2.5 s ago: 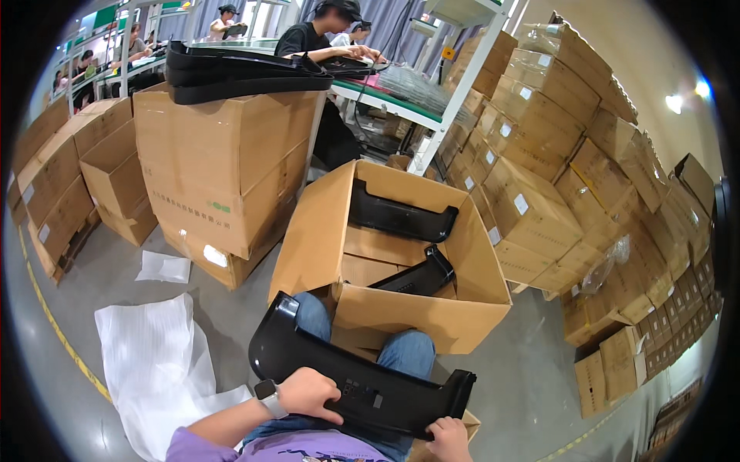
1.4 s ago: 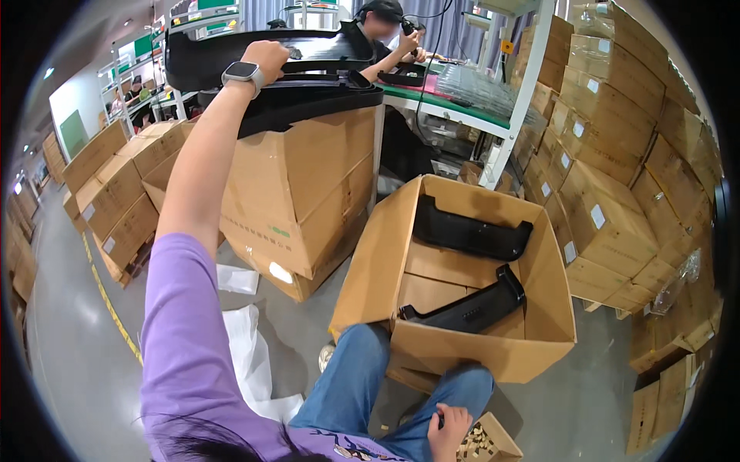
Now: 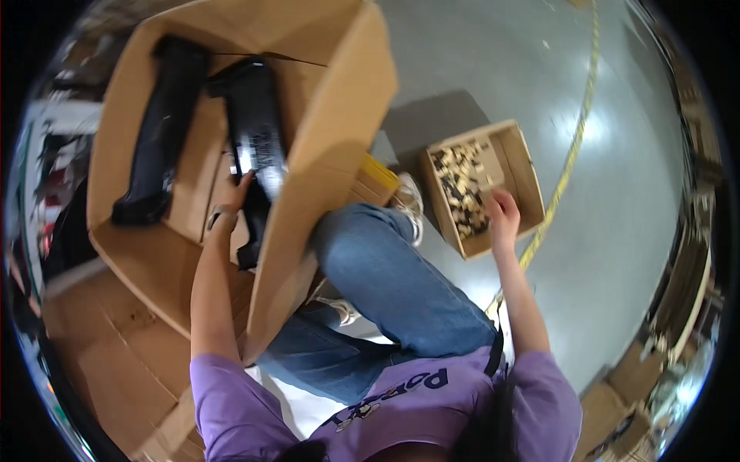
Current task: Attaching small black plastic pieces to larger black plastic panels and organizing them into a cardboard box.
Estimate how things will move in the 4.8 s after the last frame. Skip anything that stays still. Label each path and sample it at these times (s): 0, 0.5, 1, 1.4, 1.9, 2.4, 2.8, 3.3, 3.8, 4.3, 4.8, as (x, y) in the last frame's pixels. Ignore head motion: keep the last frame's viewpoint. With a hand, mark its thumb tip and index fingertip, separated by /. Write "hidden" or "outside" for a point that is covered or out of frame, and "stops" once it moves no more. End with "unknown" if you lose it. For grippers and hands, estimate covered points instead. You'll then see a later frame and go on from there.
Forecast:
black plastic panel: (257, 148) (167, 150) (279, 272) (391, 335) (390, 350) stops
small black adhesive piece: hidden hidden (488, 177) (588, 185) (371, 436) (355, 415) (351, 401) (374, 394) (408, 356) (409, 349) (408, 349)
left hand: (250, 170)/(241, 180) (129, 195)/(124, 197) (220, 369)/(212, 380) (341, 360)/(328, 368) (371, 450)/(370, 442) (355, 430)/(355, 421) (353, 414)/(354, 409) (368, 407)/(367, 408) (326, 412)/(330, 415) (326, 399)/(332, 403) (329, 396)/(335, 400)
right hand: (492, 201)/(491, 195) (463, 192)/(467, 187) (492, 174)/(490, 171) (591, 190)/(590, 184) (379, 437)/(373, 455) (363, 419)/(359, 429) (360, 408)/(355, 417) (377, 401)/(369, 394) (420, 361)/(420, 364) (418, 355)/(420, 357) (416, 356)/(420, 358)

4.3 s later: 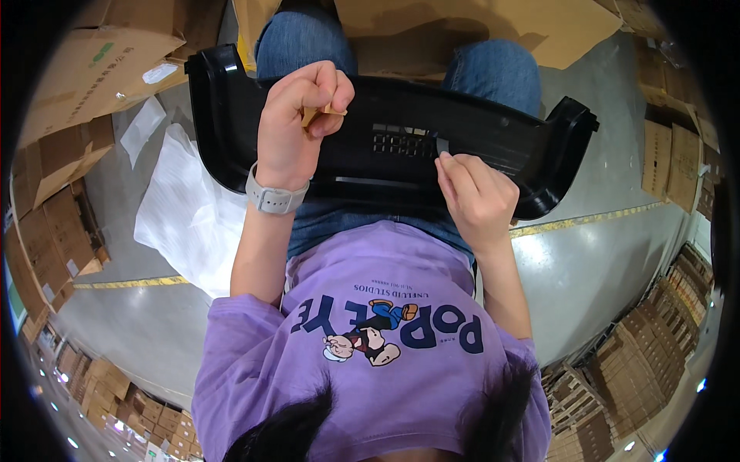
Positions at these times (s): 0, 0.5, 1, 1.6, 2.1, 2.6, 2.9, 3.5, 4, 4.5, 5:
left hand: (321, 91)/(314, 108) (325, 94)/(318, 110) (322, 90)/(316, 105) (392, 227)/(321, 252) (434, 187)/(394, 208) (437, 54)/(423, 69) (446, 78)/(438, 82) (426, 84)/(428, 81) (434, 83)/(433, 81) (437, 84)/(439, 83) (459, 88)/(463, 88)
right hand: (443, 162)/(451, 162) (438, 161)/(445, 165) (444, 181)/(451, 174) (554, 233)/(560, 234) unknown

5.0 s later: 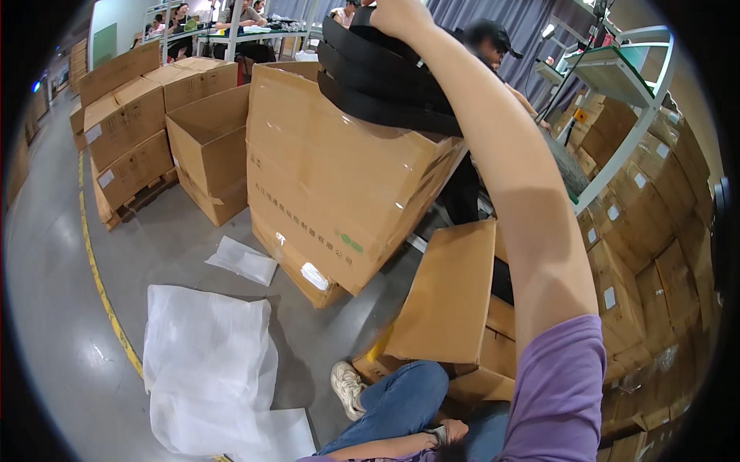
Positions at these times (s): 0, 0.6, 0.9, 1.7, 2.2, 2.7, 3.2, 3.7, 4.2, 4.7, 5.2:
black plastic panel: (387, 44) (412, 60) (415, 67) hidden hidden hidden hidden hidden hidden hidden hidden
black plastic panel: (502, 281) (502, 281) (502, 281) (502, 281) (502, 281) (506, 284) (505, 302) (547, 350) (467, 442) stops
small black adhesive piece: hidden hidden hidden hidden hidden hidden hidden hidden outside (518, 453) (501, 445)
left hand: (454, 439)/(455, 440) (458, 436)/(454, 435) (457, 437)/(454, 435) (459, 441)/(453, 440) (524, 356)/(517, 354) (490, 290)/(486, 289) (488, 308)/(487, 304) (535, 356)/(536, 350) (418, 454)/(420, 455) outside/(499, 457) (498, 451)/(496, 448)
right hand: (370, 5)/(369, 4) (404, 35)/(405, 26) (429, 56)/(425, 54) outside outside outside outside outside outside (515, 458)/(526, 454) (495, 453)/(506, 444)

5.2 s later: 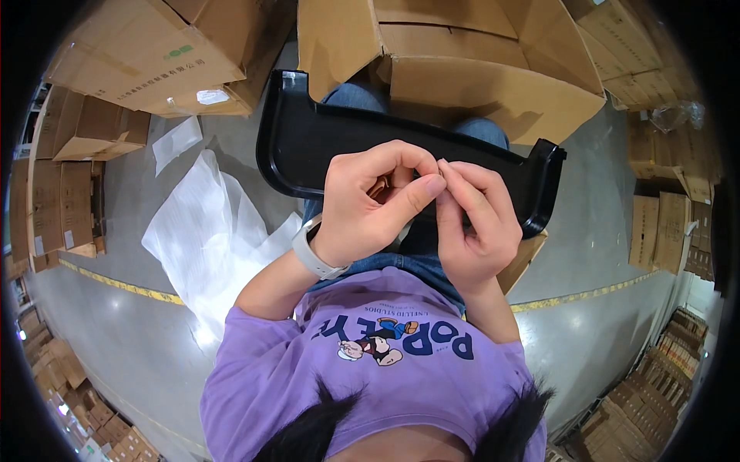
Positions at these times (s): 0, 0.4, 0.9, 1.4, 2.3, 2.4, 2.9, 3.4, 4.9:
small black adhesive piece: (441, 167) (444, 171) (441, 181) (453, 183) (449, 179) (449, 180) (449, 182) (447, 186) hidden
tan backing paper strip: hidden hidden hidden (347, 150) (361, 178) (357, 180) (338, 176) hidden hidden
left hand: (435, 181)/(430, 176) (438, 179)/(433, 176) (433, 183)/(431, 181) (338, 143)/(336, 151) (361, 170)/(353, 171) (358, 172)/(348, 173) (339, 164)/(330, 170) (363, 168)/(354, 171) (400, 142)/(401, 158)
right hand: (443, 186)/(445, 163) (442, 187)/(445, 166) (448, 190)/(448, 171) (462, 192)/(465, 190) (453, 191)/(455, 190) (451, 192)/(454, 192) (448, 206)/(455, 203) (499, 243)/(504, 233) unknown

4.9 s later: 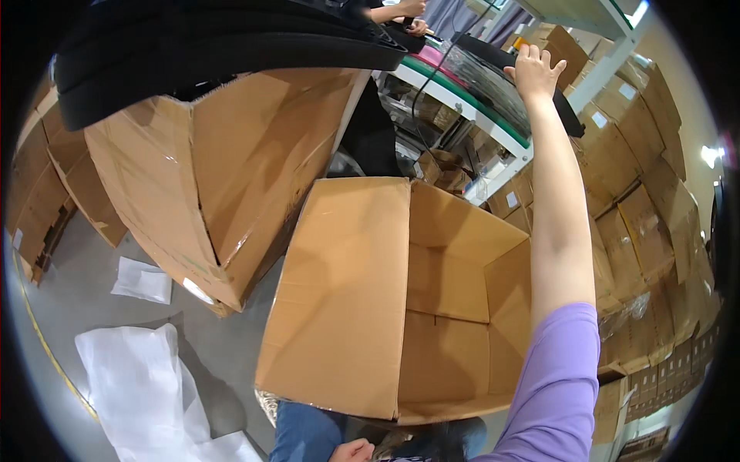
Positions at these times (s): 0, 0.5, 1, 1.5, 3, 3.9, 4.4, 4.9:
black plastic panel: (515, 75) (481, 118) (477, 117) (511, 79) hidden hidden hidden hidden
large open cardboard box: (416, 300) (416, 300) (416, 300) (416, 300) (486, 372) (565, 444) stops
left hand: (377, 445)/(373, 452) (370, 438)/(370, 449) (372, 444)/(373, 445) (366, 438)/(366, 437) (432, 433)/(424, 450) (387, 421)/(384, 425) (383, 442)/(373, 439) (372, 442)/(363, 437)
right hand: (513, 68)/(526, 60) (539, 189)/(520, 200) (498, 179)/(492, 169) (547, 93)/(531, 98) (534, 454)/(555, 444) (491, 421)/(493, 411) (416, 394)/(425, 372) outside

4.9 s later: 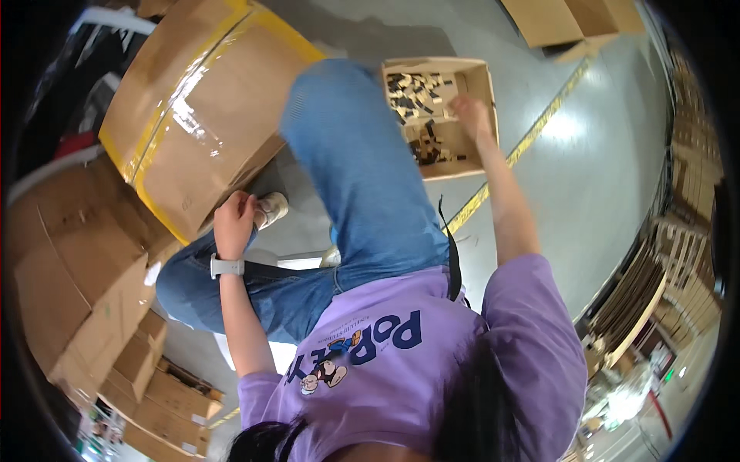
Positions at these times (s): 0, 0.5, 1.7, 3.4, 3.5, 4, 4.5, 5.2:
left hand: (255, 198)/(250, 202) (236, 229)/(233, 232) unknown
right hand: (451, 104)/(455, 103) (385, 162)/(390, 166) (192, 110)/(164, 94) (149, 239)/(145, 235) (169, 115)/(169, 113) unknown

